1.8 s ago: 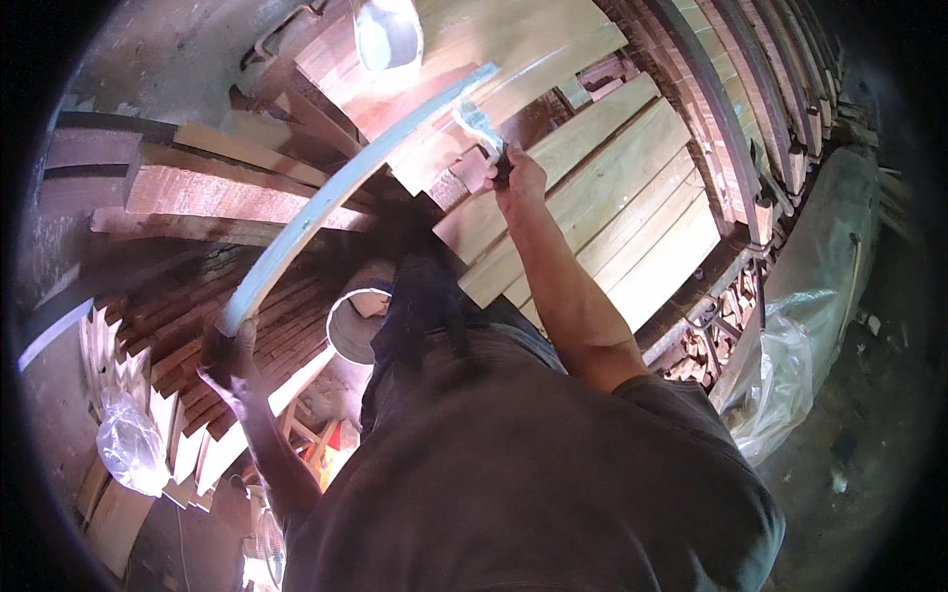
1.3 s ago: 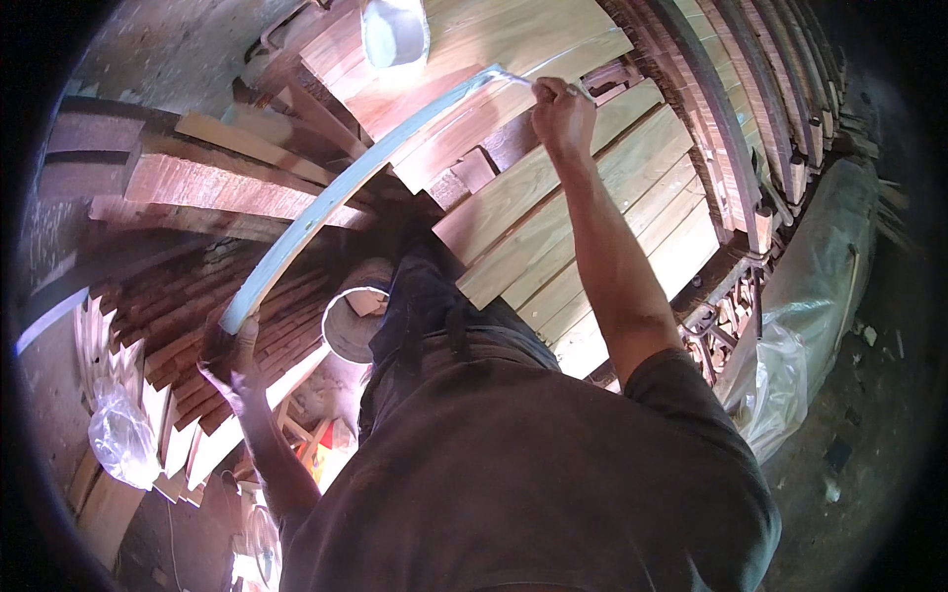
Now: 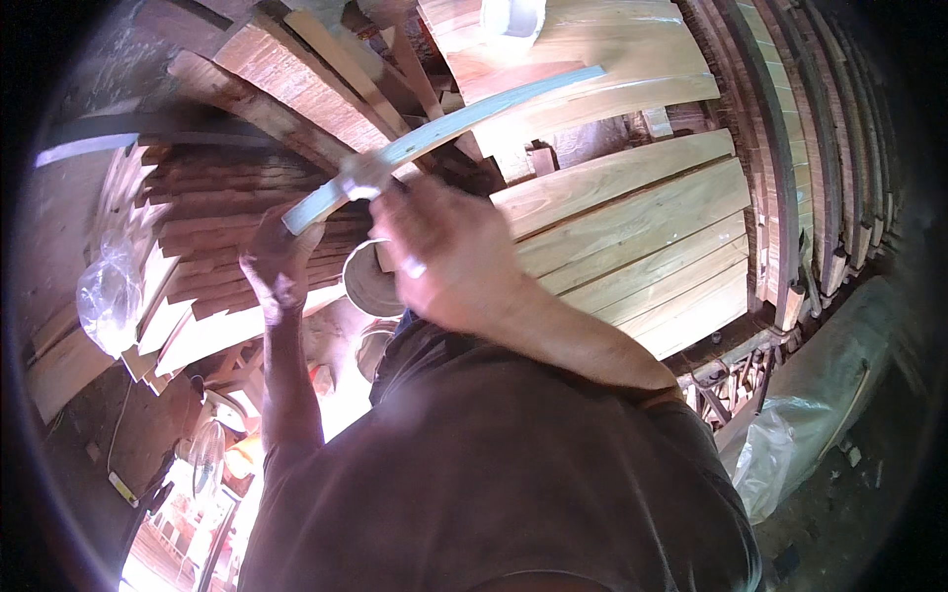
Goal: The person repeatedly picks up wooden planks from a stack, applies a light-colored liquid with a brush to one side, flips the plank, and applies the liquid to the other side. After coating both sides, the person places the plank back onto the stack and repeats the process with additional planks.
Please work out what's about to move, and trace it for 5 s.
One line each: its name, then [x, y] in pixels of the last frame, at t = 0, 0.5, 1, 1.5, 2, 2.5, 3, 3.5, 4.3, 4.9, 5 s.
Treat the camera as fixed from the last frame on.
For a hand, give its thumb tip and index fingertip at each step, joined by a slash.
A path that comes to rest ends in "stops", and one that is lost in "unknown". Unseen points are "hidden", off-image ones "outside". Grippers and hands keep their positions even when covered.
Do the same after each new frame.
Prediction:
glue brush: [379, 200] [444, 180] [557, 173] [638, 283] [650, 298] [644, 288] [637, 301] [627, 283] [617, 272] [625, 287] [625, 288]
narrow pale wooden plank: [437, 133] [402, 190] [483, 167] [609, 146] [606, 136] [644, 129] [643, 119] [602, 131] [598, 131] [612, 127] [612, 127]
wide pale wooden plank: [615, 173] [615, 173] [615, 173] [615, 173] [615, 173] [615, 173] [615, 173] [615, 173] [615, 173] [650, 182] [665, 185]
left hand: [317, 226]/[301, 206] [338, 238]/[319, 217] [339, 231]/[338, 212] [475, 173]/[479, 169] [503, 176]/[491, 185] [536, 173]/[537, 145] [551, 162]/[567, 148] [503, 177]/[486, 156] [503, 169]/[484, 152] [504, 207]/[501, 201] [510, 208]/[512, 196]
right hand: [398, 229]/[388, 195] [460, 201]/[453, 183] [592, 186]/[582, 182] [661, 303]/[651, 300] [668, 318]/[660, 315] [661, 311]/[655, 308] [652, 324]/[646, 319] [648, 308]/[642, 303] [641, 293]/[636, 288] [640, 306]/[635, 302] [640, 307]/[635, 303]

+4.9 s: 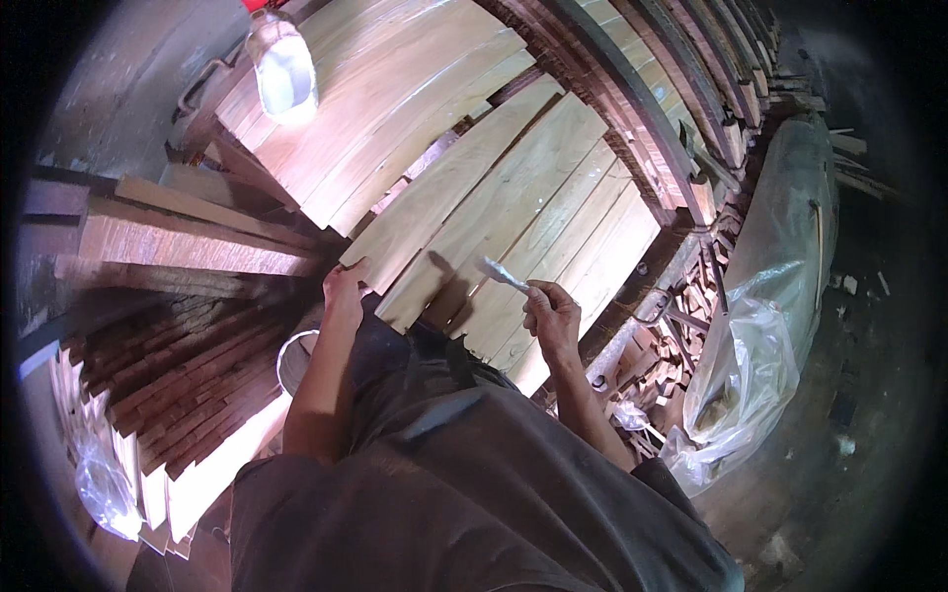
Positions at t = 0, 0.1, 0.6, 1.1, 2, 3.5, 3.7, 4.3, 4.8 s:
glue brush: [508, 278] [509, 279] [521, 244] [324, 80] [321, 78] [258, 281] [272, 253] [333, 166] [394, 92]
wide pale wooden plank: [444, 178] [444, 174] [397, 159] [312, 184] [340, 188] [276, 284] [280, 284] [290, 265] [292, 246]
left hand: [368, 261]/[365, 256] [370, 260]/[369, 247] [317, 285]/[310, 262] [277, 299]/[268, 284] [297, 298]/[290, 285] [265, 360]/[252, 345] [270, 368]/[256, 352] [276, 374]/[262, 360] [268, 377]/[260, 368]
right hand: [532, 289]/[527, 286] [532, 289]/[527, 287] [547, 258]/[540, 256] [355, 77]/[359, 68] [318, 72]/[324, 73] [269, 265]/[264, 263] [289, 234]/[283, 229] [353, 148]/[348, 145] [422, 81]/[419, 77]

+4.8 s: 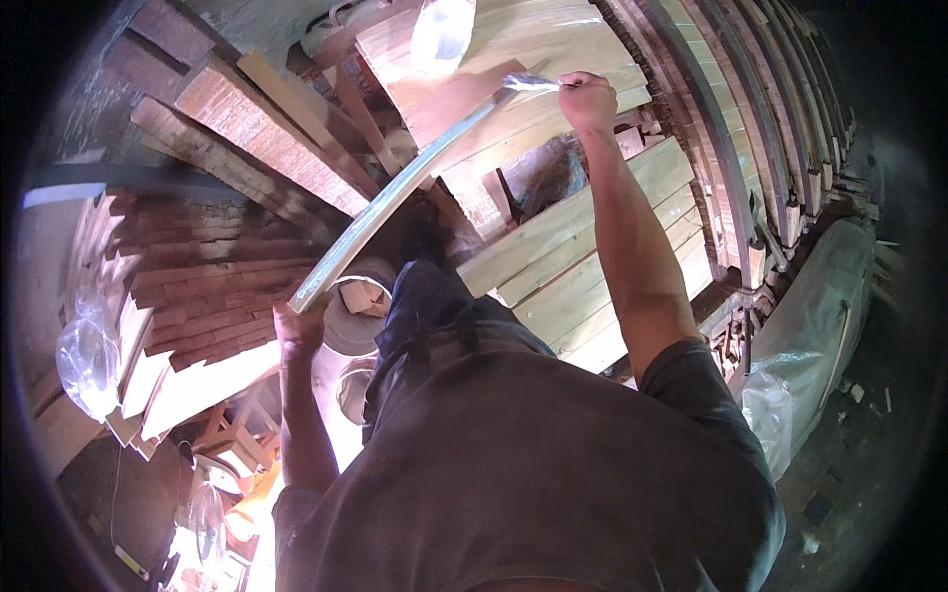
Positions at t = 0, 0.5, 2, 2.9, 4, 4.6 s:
glue brush: [539, 84] [474, 29] [529, 95] [431, 163] [346, 244] [330, 280]
wide pale wooden plank: [407, 181] [407, 190] [398, 186] [382, 196] [359, 211] [365, 217]
left hand: [327, 300]/[320, 288] [320, 293]/[316, 281] [284, 304]/[282, 303] [281, 311]/[273, 303] [287, 316]/[282, 303] [301, 319]/[294, 303]
right hand: [567, 85]/[563, 80] [480, 26]/[485, 29] [553, 104]/[549, 100] [452, 185]/[436, 169] [375, 262]/[348, 250] [365, 297]/[335, 292]

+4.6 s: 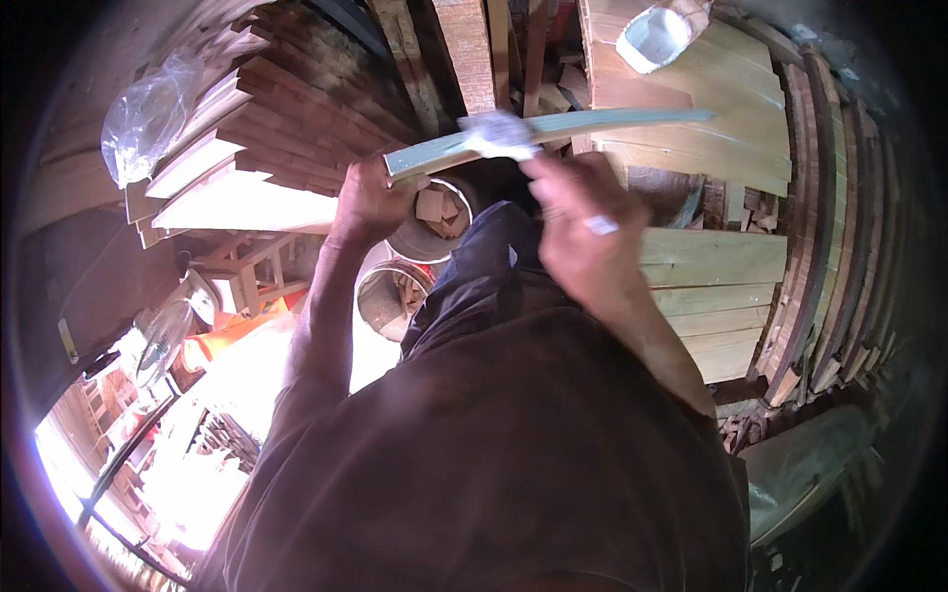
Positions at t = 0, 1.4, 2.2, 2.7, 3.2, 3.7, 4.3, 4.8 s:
glue brush: [521, 151] [692, 133] [685, 131] [732, 125] [611, 136] [538, 170] [580, 161] [516, 188]
wide pale wooden plank: [541, 129] [540, 127] [541, 126] [547, 130] [533, 135] [540, 145] [529, 159] [555, 147]
left hand: [419, 179]/[419, 162] [397, 192]/[380, 176] [390, 184]/[379, 172] [394, 191]/[385, 177] [401, 193]/[393, 181] [417, 210]/[409, 197] [431, 219]/[423, 198] [424, 224]/[414, 214]
right hand: [539, 188]/[525, 162] [702, 165]/[694, 154] [704, 152]/[705, 143] [742, 135]/[738, 135] [636, 157]/[631, 140] [566, 205]/[545, 174] [603, 188]/[589, 169] [553, 202]/[545, 192]

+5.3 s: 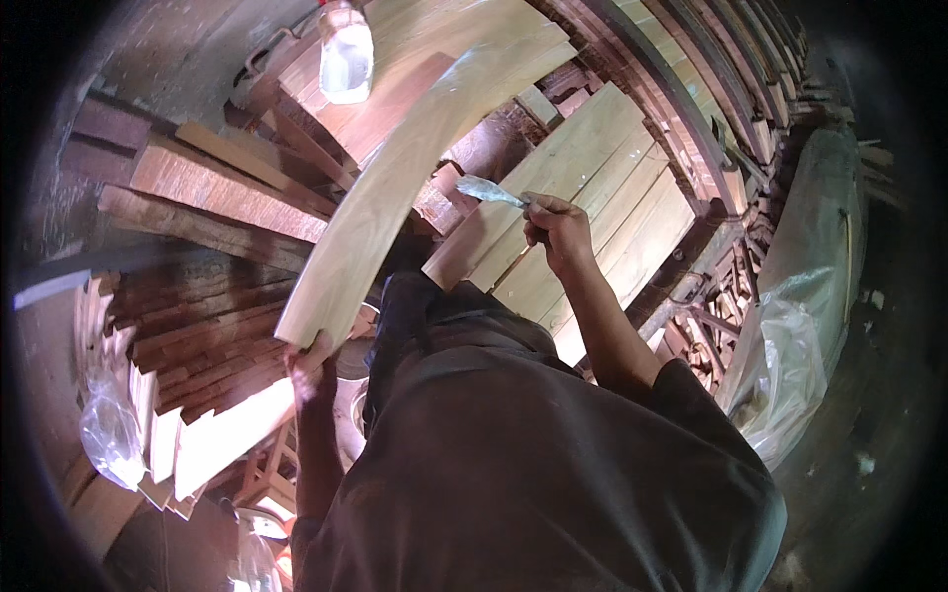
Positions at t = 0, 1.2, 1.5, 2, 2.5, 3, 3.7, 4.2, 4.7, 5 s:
glue brush: [496, 194] [592, 284] [593, 298] [610, 332] [614, 299] [597, 272] [575, 292] [598, 349] [612, 432] [629, 436]
wide pale wooden plank: [400, 170] [491, 140] [507, 130] [517, 117] [487, 140] [487, 144] [500, 131] stops
long pale wooden plank: [530, 178] [530, 178] [530, 178] [530, 178] [530, 178] [530, 178] [530, 178] [526, 181] [582, 251] [591, 249]
left hand: [327, 336]/[322, 319] [417, 233]/[414, 242] [456, 208]/[452, 192] [494, 165]/[503, 154] [411, 221]/[400, 224] [420, 219]/[413, 228] [434, 220]/[427, 229] [462, 263]/[462, 242] [522, 318]/[516, 297] [522, 254]/[503, 223]
right hand: [532, 206]/[522, 201] [609, 309]/[607, 301] [609, 323]/[607, 314] [621, 357]/[621, 348] [628, 327]/[626, 316] [617, 298]/[615, 286] [593, 320]/[592, 310] [606, 384]/[609, 372] [610, 455]/[613, 444] [625, 459]/[627, 449]

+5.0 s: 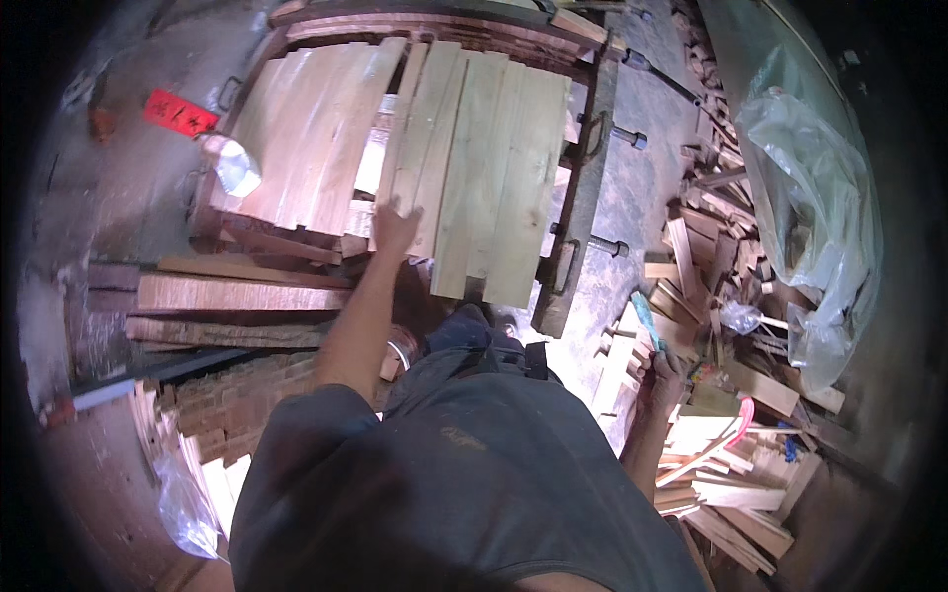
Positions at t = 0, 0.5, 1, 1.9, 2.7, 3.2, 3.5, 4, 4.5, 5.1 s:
glue brush: [649, 323] [655, 326] [647, 219] [726, 231] [631, 108] [497, 76] [405, 82] [245, 147] [271, 158] [257, 135]
long pale wooden plank: [467, 170] [467, 170] [467, 170] [487, 164] [493, 172] stops
left hand: [420, 213]/[395, 200] [405, 132]/[388, 129] [415, 164]/[388, 155] [472, 280]/[447, 267] [482, 294]/[459, 291] [474, 254]/[446, 262] [383, 247]/[383, 262] [393, 243]/[399, 252] stops
right hand: [659, 352]/[659, 340] [666, 346]/[665, 341] [670, 242]/[666, 232] [743, 250]/[734, 242] [659, 103]/[651, 106] [521, 57]/[516, 57] [421, 56]/[416, 58] [248, 136]/[244, 128] [287, 151]/[287, 135] [275, 126]/[282, 121]

